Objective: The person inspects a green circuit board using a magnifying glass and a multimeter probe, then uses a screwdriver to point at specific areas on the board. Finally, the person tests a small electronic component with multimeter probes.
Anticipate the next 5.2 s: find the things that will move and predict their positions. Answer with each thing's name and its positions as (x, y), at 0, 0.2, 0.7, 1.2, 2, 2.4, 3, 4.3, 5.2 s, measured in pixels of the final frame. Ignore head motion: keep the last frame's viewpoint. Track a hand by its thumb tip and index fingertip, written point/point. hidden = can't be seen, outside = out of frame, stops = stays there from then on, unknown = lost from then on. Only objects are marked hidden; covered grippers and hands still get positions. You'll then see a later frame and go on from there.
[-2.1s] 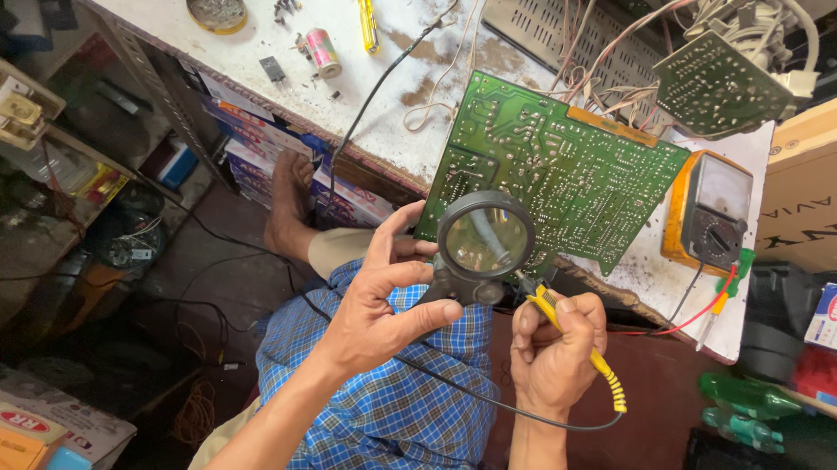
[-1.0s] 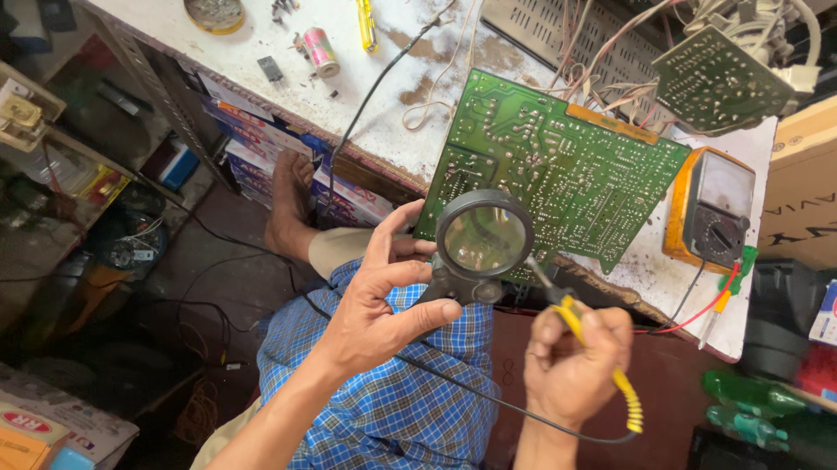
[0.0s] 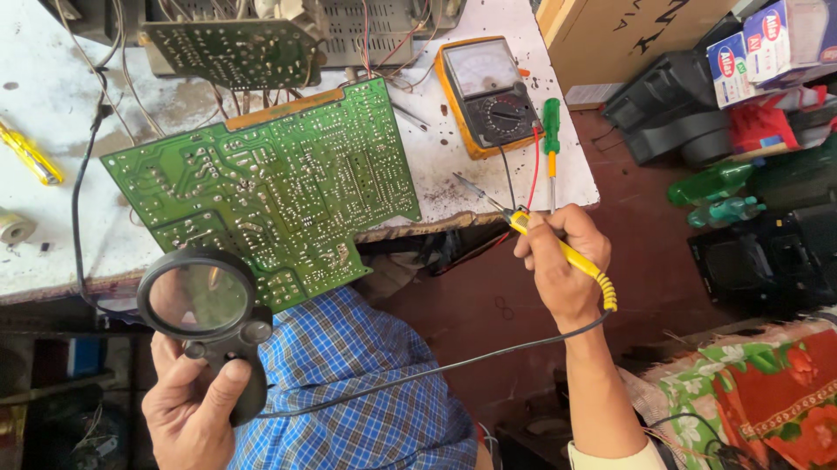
black magnifying glass: (212, 326) (211, 325) (213, 324) (218, 322) (263, 291) (271, 287) (276, 284) stops
yellow soldering iron: (526, 226) (520, 221) (522, 220) (519, 223) (476, 269) (389, 272) (392, 267) (385, 273) (376, 283)
left hand: (246, 367)/(231, 343) (246, 364)/(236, 360) (249, 364)/(235, 345) (250, 361)/(242, 340) (276, 348)/(266, 319) (284, 344)/(273, 311) (287, 342)/(275, 314) (287, 339)/(278, 306) (290, 339)/(278, 304)
right hand: (535, 217)/(538, 240) (530, 212)/(532, 235) (531, 212)/(533, 233) (533, 214)/(535, 237) (493, 257)/(494, 266) (404, 255)/(403, 271) (405, 252)/(398, 263) (402, 259)/(400, 273) (391, 272)/(390, 287)

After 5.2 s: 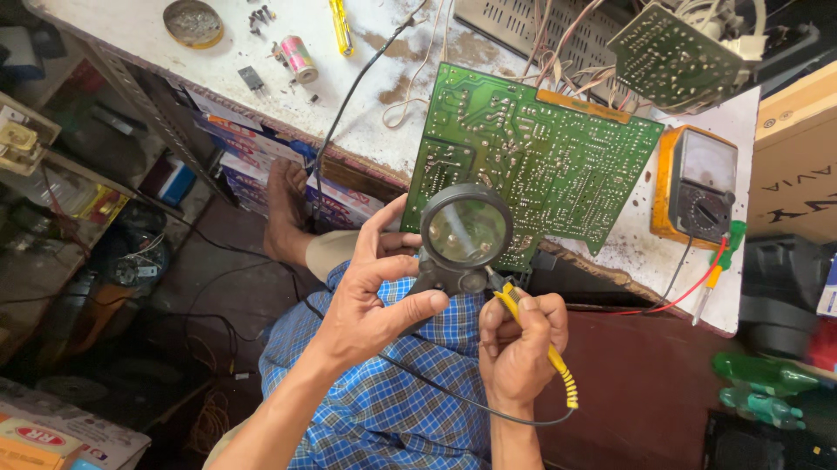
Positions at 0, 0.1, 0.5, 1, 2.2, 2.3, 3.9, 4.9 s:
black magnifying glass: (459, 253) (459, 254) (457, 252) (455, 255) (453, 251) (453, 251) (457, 250) (331, 238)
yellow soldering iron: (511, 300) (509, 301) (501, 303) (500, 305) (509, 302) (508, 302) (520, 296) (495, 252)
left hand: (443, 307)/(442, 271) (443, 306)/(442, 272) (442, 306)/(440, 272) (443, 308)/(442, 277) (440, 302)/(440, 270) (440, 302)/(440, 270) (442, 302)/(439, 273) (332, 280)/(331, 261)
right hand: (532, 299)/(523, 311) (531, 299)/(521, 312) (521, 304)/(514, 316) (515, 309)/(512, 320) (529, 302)/(523, 317) (528, 303)/(522, 319) (541, 296)/(534, 309) (503, 251)/(501, 243)

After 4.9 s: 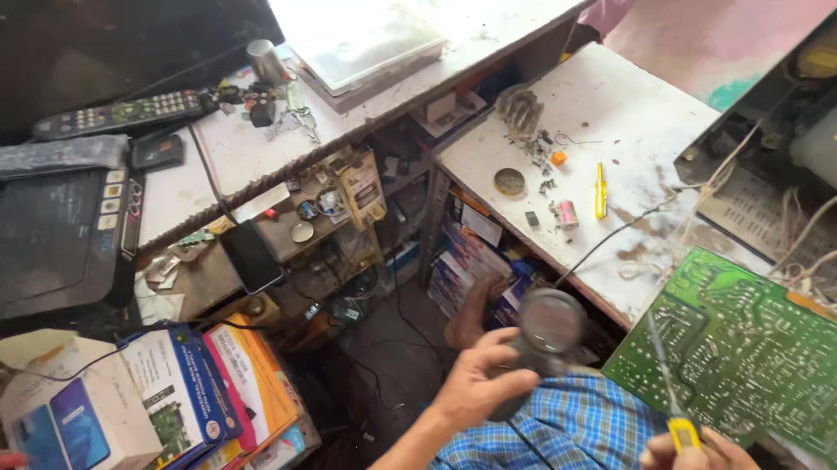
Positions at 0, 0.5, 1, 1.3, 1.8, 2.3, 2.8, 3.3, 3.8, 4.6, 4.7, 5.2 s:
black magnifying glass: (539, 346) (442, 343) (370, 328) (393, 324) (433, 328) (434, 327) (473, 333) (634, 379) (667, 394) stops
yellow soldering iron: (684, 433) (616, 346) (478, 136) (474, 154) stops
yellow tester screwdriver: (600, 192) (600, 192) (600, 192) (600, 192) (619, 179) outside outside (725, 432) (692, 419) (669, 402) (672, 396) (668, 391)
left hand: (531, 380)/(530, 365) (445, 363)/(452, 364) (387, 331)/(392, 322) (405, 335)/(406, 330) (440, 350)/(442, 342) (442, 344)/(446, 340) (476, 360)/(480, 344) (612, 423)/(621, 400) (643, 440)/(641, 412) stops
right hand: (700, 435)/(696, 426) (600, 349)/(620, 325) (469, 145)/(471, 123) (505, 139)/(504, 112) (613, 176)/(624, 190) outside/(794, 454) outside (719, 450)/(741, 436) (683, 423)/(702, 398) (658, 415)/(678, 382) stops

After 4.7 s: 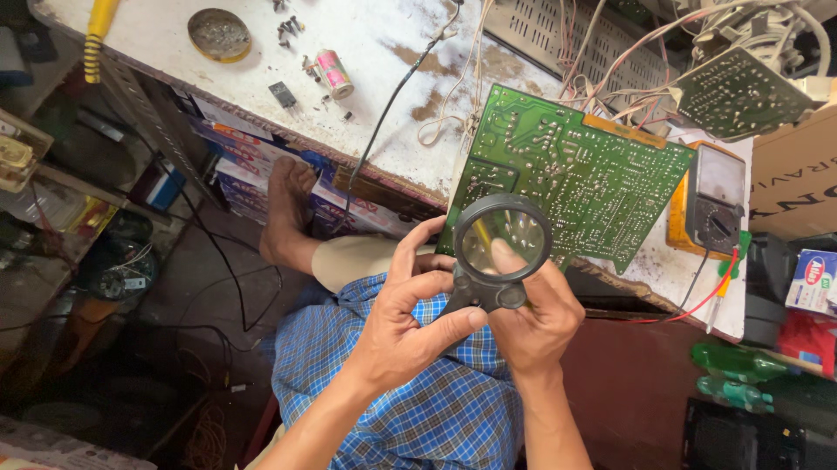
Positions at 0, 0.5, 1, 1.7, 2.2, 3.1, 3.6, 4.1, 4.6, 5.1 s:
black magnifying glass: (493, 265) (491, 269) (492, 273) (493, 273) (492, 274) (499, 267) (453, 254) (152, 321) (70, 353) (69, 328)
yellow soldering iron: (102, 10) (102, 10) (102, 10) (102, 10) (102, 10) (102, 10) (102, 10) (102, 10) outside (251, 279)
yellow tester screwdriver: (496, 256) (491, 254) (512, 273) (487, 252) (490, 254) (509, 252) (512, 236) (363, 10) (393, 43) (393, 43)
left hand: (480, 325)/(474, 293) (479, 327)/(477, 293) (479, 329)/(475, 293) (481, 332)/(475, 295) (480, 331)/(475, 296) (484, 324)/(477, 294) (440, 308)/(439, 271) (180, 337)/(185, 305) (110, 353)/(100, 304) (98, 342)/(108, 320)
right hand: (490, 277)/(501, 241) (487, 276)/(501, 240) (485, 270)/(505, 245) (478, 281)/(492, 250) (482, 283)/(494, 252) (479, 255)/(494, 228) (492, 236)/(509, 223) (362, 17)/(376, 6) (85, 22)/outside (300, 295)/(317, 267)

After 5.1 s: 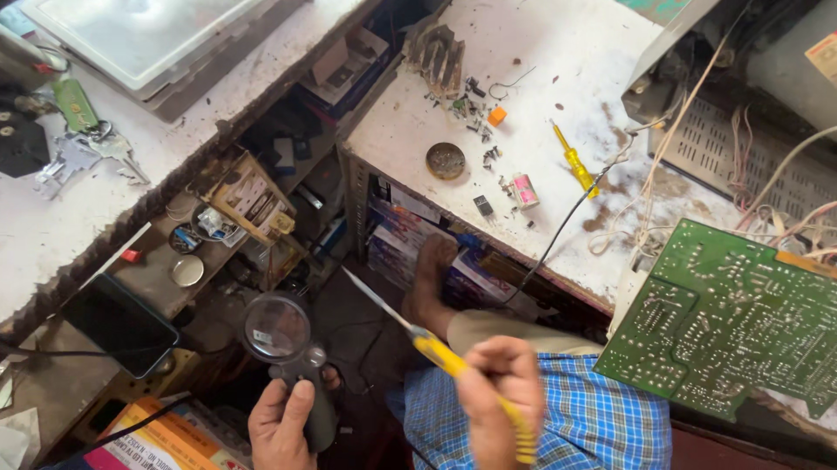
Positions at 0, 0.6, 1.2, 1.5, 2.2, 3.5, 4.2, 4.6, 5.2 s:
black magnifying glass: (290, 359) (330, 348) (385, 355) (417, 354) (448, 340) (462, 348) (671, 368) (677, 377) (680, 377)
yellow soldering iron: (434, 350) (688, 432) outside outside outside outside outside (736, 452) (722, 446)
left hand: (307, 375)/(313, 357) (346, 368)/(353, 350) (406, 384)/(407, 352) (439, 381)/(443, 356) (461, 372)/(467, 339) (474, 385)/(476, 358) (659, 424)/(644, 390) (660, 435)/(637, 393) (662, 436)/(638, 396)
right hand: (468, 371)/(484, 348) (710, 452)/(705, 432) outside outside outside outside outside (742, 464)/(758, 458) (724, 455)/(742, 448)

